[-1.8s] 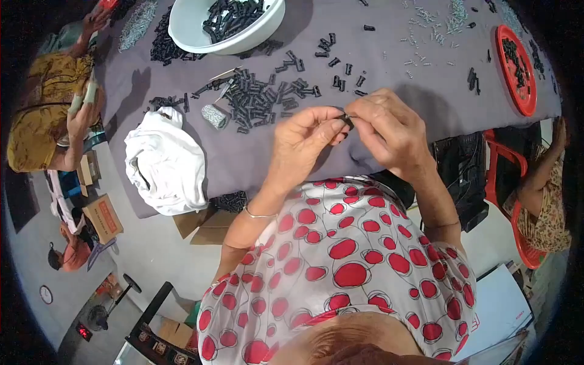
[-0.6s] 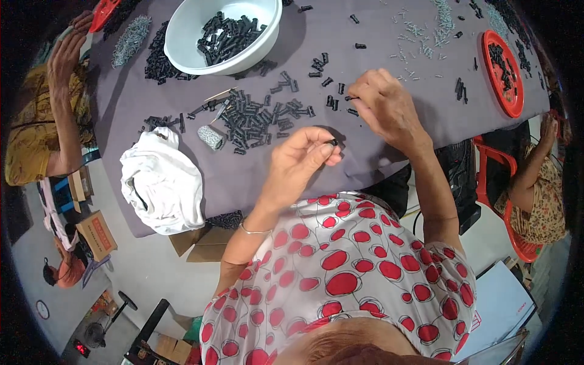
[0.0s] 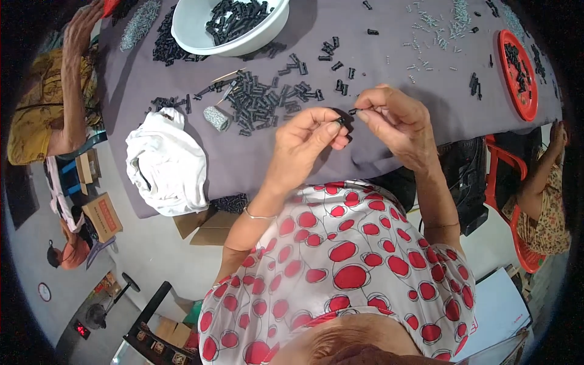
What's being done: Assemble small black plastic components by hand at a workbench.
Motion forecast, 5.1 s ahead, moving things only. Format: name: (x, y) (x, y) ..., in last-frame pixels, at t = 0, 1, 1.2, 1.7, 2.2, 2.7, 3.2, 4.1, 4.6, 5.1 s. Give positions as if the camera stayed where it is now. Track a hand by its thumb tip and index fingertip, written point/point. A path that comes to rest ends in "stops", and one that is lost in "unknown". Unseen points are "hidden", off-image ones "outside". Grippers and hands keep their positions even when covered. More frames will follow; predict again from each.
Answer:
small black plastic plunger: (353, 111) (350, 122) (350, 121) (349, 121) (346, 119) (350, 113) (346, 110) (374, 83) (390, 69) (390, 69)
small black plastic plunger: (362, 97) (362, 97) (362, 97) (362, 97) (362, 97) (362, 97) (362, 97) (362, 97) (348, 114) (346, 118)
right hand: (364, 115)/(362, 105) (359, 121)/(357, 113) (359, 121)/(358, 116) (358, 120)/(357, 116) (357, 119)/(355, 114) (357, 116)/(356, 103) (351, 112)/(350, 102) (365, 101)/(364, 93) (354, 112)/(352, 103) (351, 115)/(350, 107)

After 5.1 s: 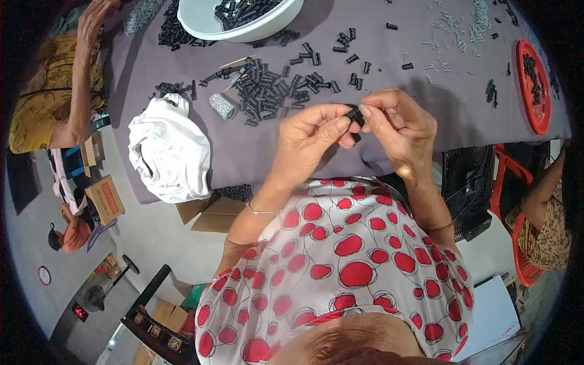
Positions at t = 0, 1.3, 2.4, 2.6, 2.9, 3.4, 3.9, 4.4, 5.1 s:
black plastic tube: (352, 115) (347, 112) (356, 115) (355, 113) (354, 113) (355, 117) (358, 123) (354, 129) (244, 1)
small black plastic plunger: (360, 114) (350, 109) (354, 108) (355, 108) (354, 109) (360, 113) (361, 122) (356, 126) (245, 0)
left hand: (341, 120)/(349, 110) (338, 116)/(347, 113) (350, 112)/(357, 112) (347, 113)/(354, 113) (349, 114)/(353, 118) (331, 108)/(344, 107) (345, 117)/(351, 116) (343, 118)/(348, 116) (248, 10)/(237, 5)
right hand: (364, 110)/(364, 103) (353, 121)/(356, 103) (351, 123)/(361, 102) (352, 124)/(362, 101) (353, 127)/(358, 107) (358, 118)/(365, 107) (356, 122)/(363, 111) (420, 81)/(421, 72) (397, 58)/(401, 58)

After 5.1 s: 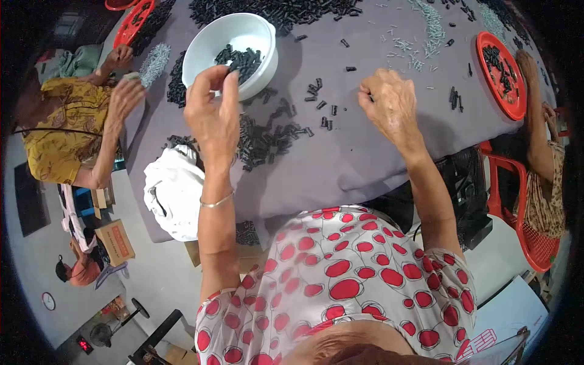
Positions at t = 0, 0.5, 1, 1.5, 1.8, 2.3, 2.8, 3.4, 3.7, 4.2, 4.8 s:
black plastic tube: hidden hidden hidden hidden hidden hidden hidden (299, 110) (323, 137) (325, 146) (327, 151)
small metal spring: hidden hidden (352, 126) (352, 126) hidden hidden hidden (339, 129) (332, 134) (330, 146) hidden
left hand: (234, 76)/(225, 71) (249, 97)/(241, 85) (330, 169)/(331, 158) (337, 175)/(336, 158) (338, 175)/(337, 157) (338, 174)/(336, 155) (290, 119)/(281, 120) (296, 116)/(293, 113) (315, 140)/(317, 134) (320, 152)/(321, 144) (320, 155)/(323, 148)
right hand: (362, 94)/(366, 93) (359, 123)/(358, 117) (378, 120)/(375, 110) (364, 134)/(362, 120) (357, 135)/(356, 127) (345, 140)/(342, 134) (347, 136)/(345, 129) (346, 134)/(345, 128) (344, 138)/(341, 132) (341, 151)/(334, 142) (339, 154)/(333, 143)

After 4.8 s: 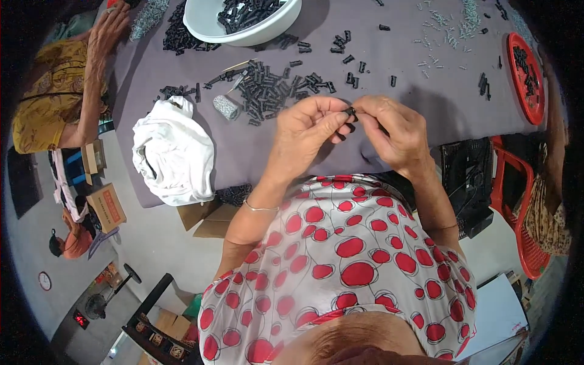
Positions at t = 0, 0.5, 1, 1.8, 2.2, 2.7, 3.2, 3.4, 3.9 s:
small black plastic plunger: (393, 81) (393, 81) (393, 81) (393, 81) (380, 96) (361, 115) (366, 115) (366, 116) (359, 116)
black plastic tube: (349, 112) (352, 113) (356, 124) (349, 120) (355, 121) (356, 114) (359, 116) (359, 115) (354, 117)
left hand: (341, 115)/(344, 109) (339, 115)/(347, 110) (339, 115)/(354, 116) (342, 122)/(350, 122) (343, 122)/(354, 121) (346, 117)/(355, 114) (351, 120)/(356, 115) (352, 121)/(357, 116) (351, 121)/(356, 120)
right hand: (363, 117)/(359, 103) (367, 119)/(362, 104) (368, 127)/(367, 116) (396, 96)/(397, 83) (393, 90)/(397, 84) (370, 111)/(370, 101) (373, 115)/(373, 106) (371, 115)/(373, 107) (366, 117)/(368, 111)

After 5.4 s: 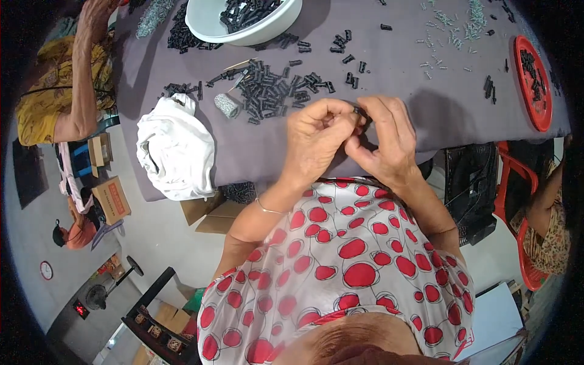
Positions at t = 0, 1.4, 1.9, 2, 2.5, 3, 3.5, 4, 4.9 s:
small black plastic plunger: (360, 111) (359, 125) (341, 120) hidden hidden hidden hidden hidden hidden
black plastic tube: (358, 112) (359, 126) (340, 121) hidden hidden hidden hidden hidden hidden
small cluster of black plastic parts: (340, 42) (340, 42) (340, 42) (340, 42) (346, 42) (355, 67) stops
left hand: (351, 118)/(355, 114) (343, 121)/(346, 122) (337, 126)/(338, 122) (318, 111)/(313, 103) (246, 17)/(237, 11) (272, 43)/(260, 27) (349, 120)/(349, 105) (353, 120)/(353, 110) (351, 121)/(352, 113)
right hand: (357, 129)/(363, 101) (359, 128)/(365, 122) (370, 121)/(363, 93) (364, 114)/(355, 87) (342, 102)/(336, 56) (377, 85)/(374, 59) (364, 13)/outside outside (339, 14)/outside

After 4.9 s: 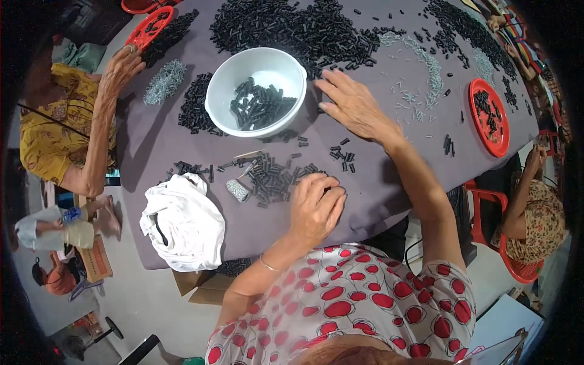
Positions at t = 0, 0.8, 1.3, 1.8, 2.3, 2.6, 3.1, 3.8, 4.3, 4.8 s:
handful of black plastic parts: (330, 84) (348, 151) (347, 147) (342, 147) (350, 149) stops
black plastic tube: hidden hidden hidden hidden (329, 179) (344, 188) (344, 201) (351, 208) (343, 200) (344, 201)
left hand: (338, 198)/(339, 192) (333, 192)/(334, 187) (330, 190)/(333, 185) (331, 189)/(331, 185) (325, 189)/(321, 180) (340, 198)/(336, 185) (337, 201)/(339, 194) (342, 208)/(348, 204) (333, 201)/(339, 197) (336, 203)/(342, 198)
right hand: (326, 105)/(321, 83) (352, 192)/(343, 165) (345, 194)/(339, 169) (341, 159)/(342, 149) (351, 173)/(352, 166) (355, 193)/(358, 187) (354, 203)/(357, 198) (358, 211)/(362, 202) (375, 181)/(377, 176) (374, 136)/(376, 130)

